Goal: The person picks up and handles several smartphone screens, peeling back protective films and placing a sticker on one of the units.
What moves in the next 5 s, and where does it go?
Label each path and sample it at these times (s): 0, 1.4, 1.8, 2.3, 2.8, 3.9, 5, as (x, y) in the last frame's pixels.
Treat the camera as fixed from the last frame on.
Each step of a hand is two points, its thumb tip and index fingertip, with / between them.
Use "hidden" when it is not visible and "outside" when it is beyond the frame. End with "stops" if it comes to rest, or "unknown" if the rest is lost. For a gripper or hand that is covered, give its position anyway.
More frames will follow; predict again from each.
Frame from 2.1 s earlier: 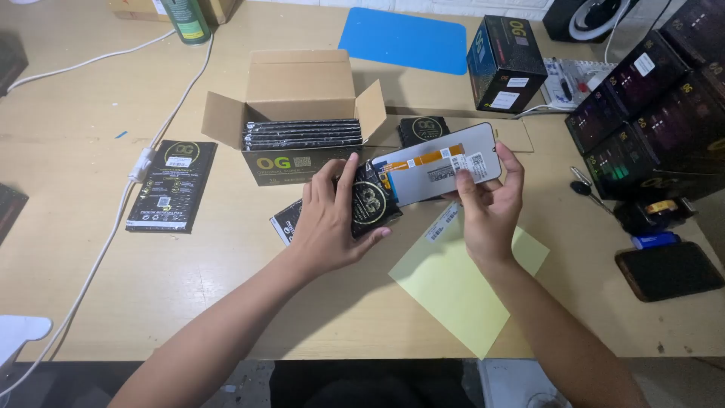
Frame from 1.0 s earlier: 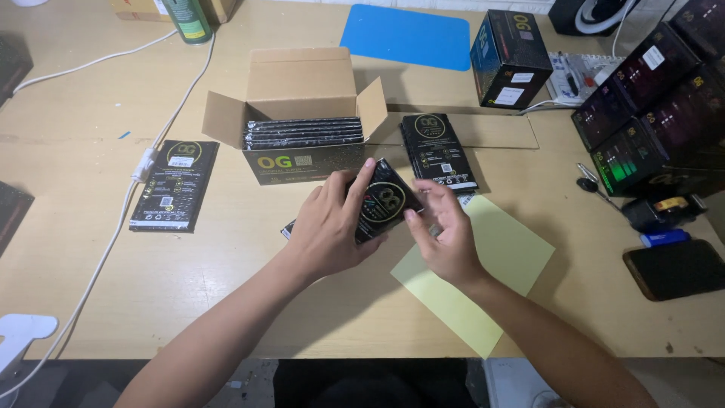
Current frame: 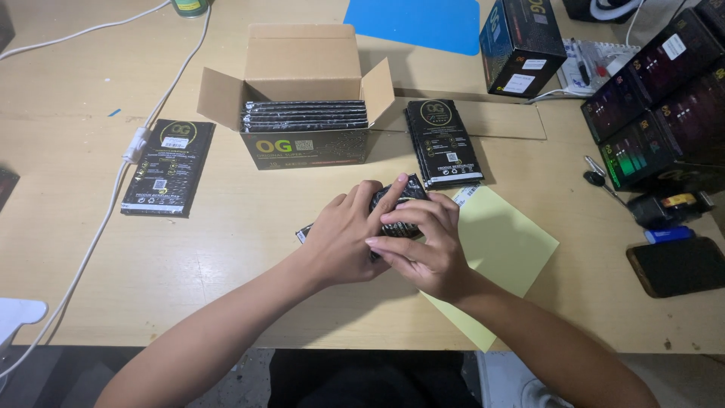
black OG bubble pouch: (376, 211) (379, 209) (378, 209) (378, 208) (392, 216) (456, 138) (456, 138)
left hand: (385, 257)/(403, 179) (381, 255)/(398, 176) (380, 255)/(397, 177) (390, 248)/(398, 175) (400, 262)/(404, 171) (333, 138)/(318, 111) (390, 245)/(337, 141)
right hand: (373, 247)/(370, 244) (371, 257)/(372, 254) (370, 256)/(370, 249) (374, 251)/(371, 244) (414, 213)/(412, 229) (467, 153)/(497, 129) (373, 250)/(382, 234)

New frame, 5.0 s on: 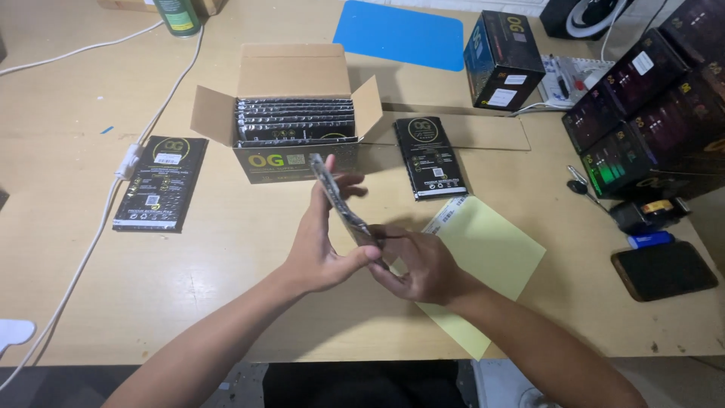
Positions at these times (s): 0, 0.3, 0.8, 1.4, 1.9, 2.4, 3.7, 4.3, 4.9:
black OG bubble pouch: (344, 210) (367, 215) (375, 216) (364, 207) (350, 215) stops
smartphone screen with orange flex cable: hidden hidden (429, 188) (488, 186) (419, 227) (423, 235) (409, 183) (407, 176) (414, 173)
left hand: (382, 256)/(330, 156) (378, 246)/(355, 169) (377, 248)/(375, 179) (359, 236)/(375, 193) (381, 250)/(381, 263) (388, 254)/(384, 270) (399, 270)/(393, 234) (372, 249)/(395, 270) (394, 251)/(391, 244)
right hand: (366, 262)/(375, 246) (433, 229)/(425, 206) (436, 198)/(431, 215) (549, 182)/(535, 170) (450, 202)/(430, 202) (443, 211)/(440, 224) (407, 232)/(404, 221) (408, 222)/(402, 209) (406, 222)/(402, 210)

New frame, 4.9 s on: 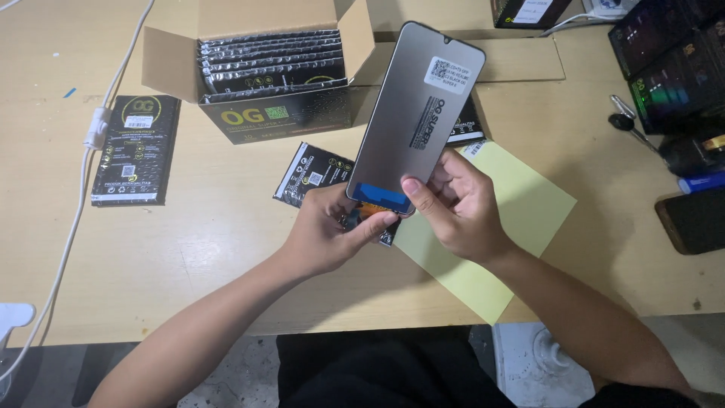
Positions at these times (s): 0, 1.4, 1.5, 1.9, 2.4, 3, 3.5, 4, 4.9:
smartphone screen with orange flex cable: (417, 120) (474, 69) (473, 70) (432, 101) (373, 171) (394, 149) (356, 128) (381, 140) (354, 100)
clear printed protective film: hidden hidden hidden hidden hidden hidden (356, 128) (381, 140) (359, 186)
left hand: (396, 218)/(392, 210) (400, 268)/(405, 262) (400, 267)/(405, 263) (396, 239)/(405, 233) (379, 218)/(387, 218) (370, 193)/(382, 191) (310, 137)/(307, 124) (358, 173)/(352, 150) (325, 158)/(323, 139)
right hand: (409, 183)/(404, 167) (460, 117)/(457, 108) (458, 119)/(455, 110) (425, 146)/(423, 141) (389, 184)/(373, 194) (392, 190)/(385, 176) (430, 147)/(430, 138) (450, 130)/(455, 125) (428, 209)/(427, 214)

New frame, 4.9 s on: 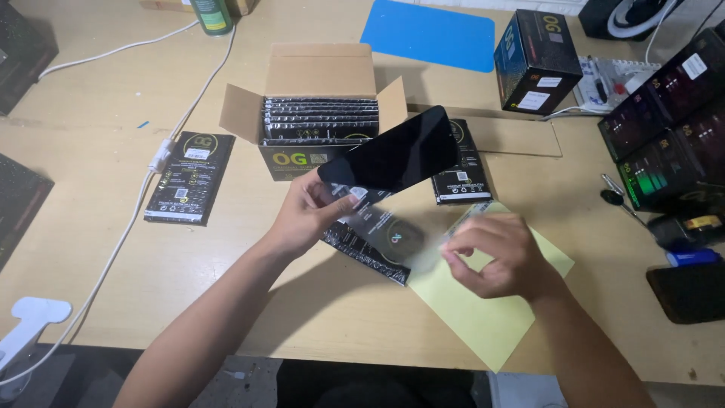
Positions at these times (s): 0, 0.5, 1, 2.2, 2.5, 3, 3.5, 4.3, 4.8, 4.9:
smartphone screen with orange flex cable: (389, 155) (390, 173) (380, 185) (388, 227) (388, 233) (392, 224) (391, 200) (408, 182) stops
clear printed protective film: (385, 224) (391, 213) (374, 238) (388, 216) (386, 222) (394, 216) (394, 199) (408, 182) stops
left hand: (358, 199)/(359, 184) (347, 216)/(355, 194) (341, 226)/(350, 200) (340, 202)/(359, 212) (343, 198)/(361, 211) (353, 211)/(366, 222) (351, 191)/(367, 197) (369, 199)/(393, 185) (365, 200)/(389, 186) (365, 200)/(386, 188)
right hand: (444, 250)/(443, 254) (474, 209)/(472, 208) (453, 239)/(454, 236) (463, 215)/(457, 226) (462, 234)/(461, 241) (468, 209)/(466, 221) (484, 189)/(484, 199) (388, 260)/(376, 225) (432, 213)/(422, 182) (449, 197)/(443, 166)

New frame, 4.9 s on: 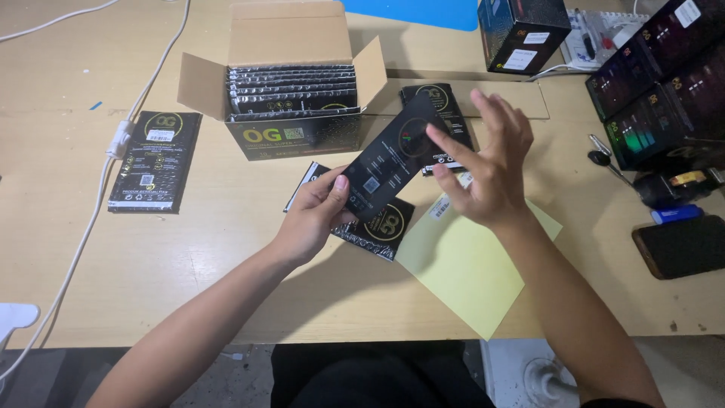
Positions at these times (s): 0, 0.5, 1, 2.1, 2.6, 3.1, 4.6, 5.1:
smartphone screen with orange flex cable: (390, 156) (403, 162) (411, 182) (389, 210) (384, 218) (376, 227) (363, 188) (348, 174)
clear printed protective film: (390, 156) (403, 162) (411, 182) (389, 210) (384, 218) (376, 227) (363, 188) (348, 174)
left hand: (348, 176)/(370, 161) (359, 185)/(385, 167) (385, 207)/(391, 204) (375, 202)/(368, 241) (365, 203)/(374, 225) (369, 195)/(369, 205) (351, 183)/(357, 194) (340, 173)/(347, 180)
right hand: (438, 167)/(430, 133) (431, 178)/(419, 151) (417, 180)/(417, 159) (401, 209)/(394, 199) (393, 216)/(384, 208) (385, 226)/(378, 220) (417, 203)/(393, 184) (396, 218)/(380, 227)

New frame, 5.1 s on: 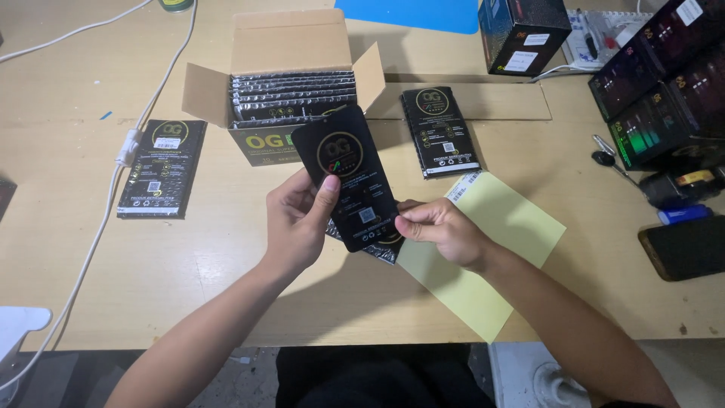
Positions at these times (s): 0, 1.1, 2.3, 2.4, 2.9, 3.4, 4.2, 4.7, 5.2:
smartphone screen with orange flex cable: (346, 179) (351, 190) (368, 189) (368, 181) stops
left hand: (337, 178)/(344, 185) (334, 177)/(354, 179) (382, 223)/(370, 184) (394, 234)/(373, 186) (393, 224)/(374, 183) (397, 231)/(378, 186) (393, 231)/(375, 184) stops
right hand: (395, 221)/(379, 231) (417, 204)/(372, 200) (451, 199)/(452, 191) (446, 204)/(450, 196) (450, 210)/(447, 203) (455, 212)/(449, 206) (457, 215)/(451, 206) (453, 214)/(449, 205) (454, 225)/(448, 207)

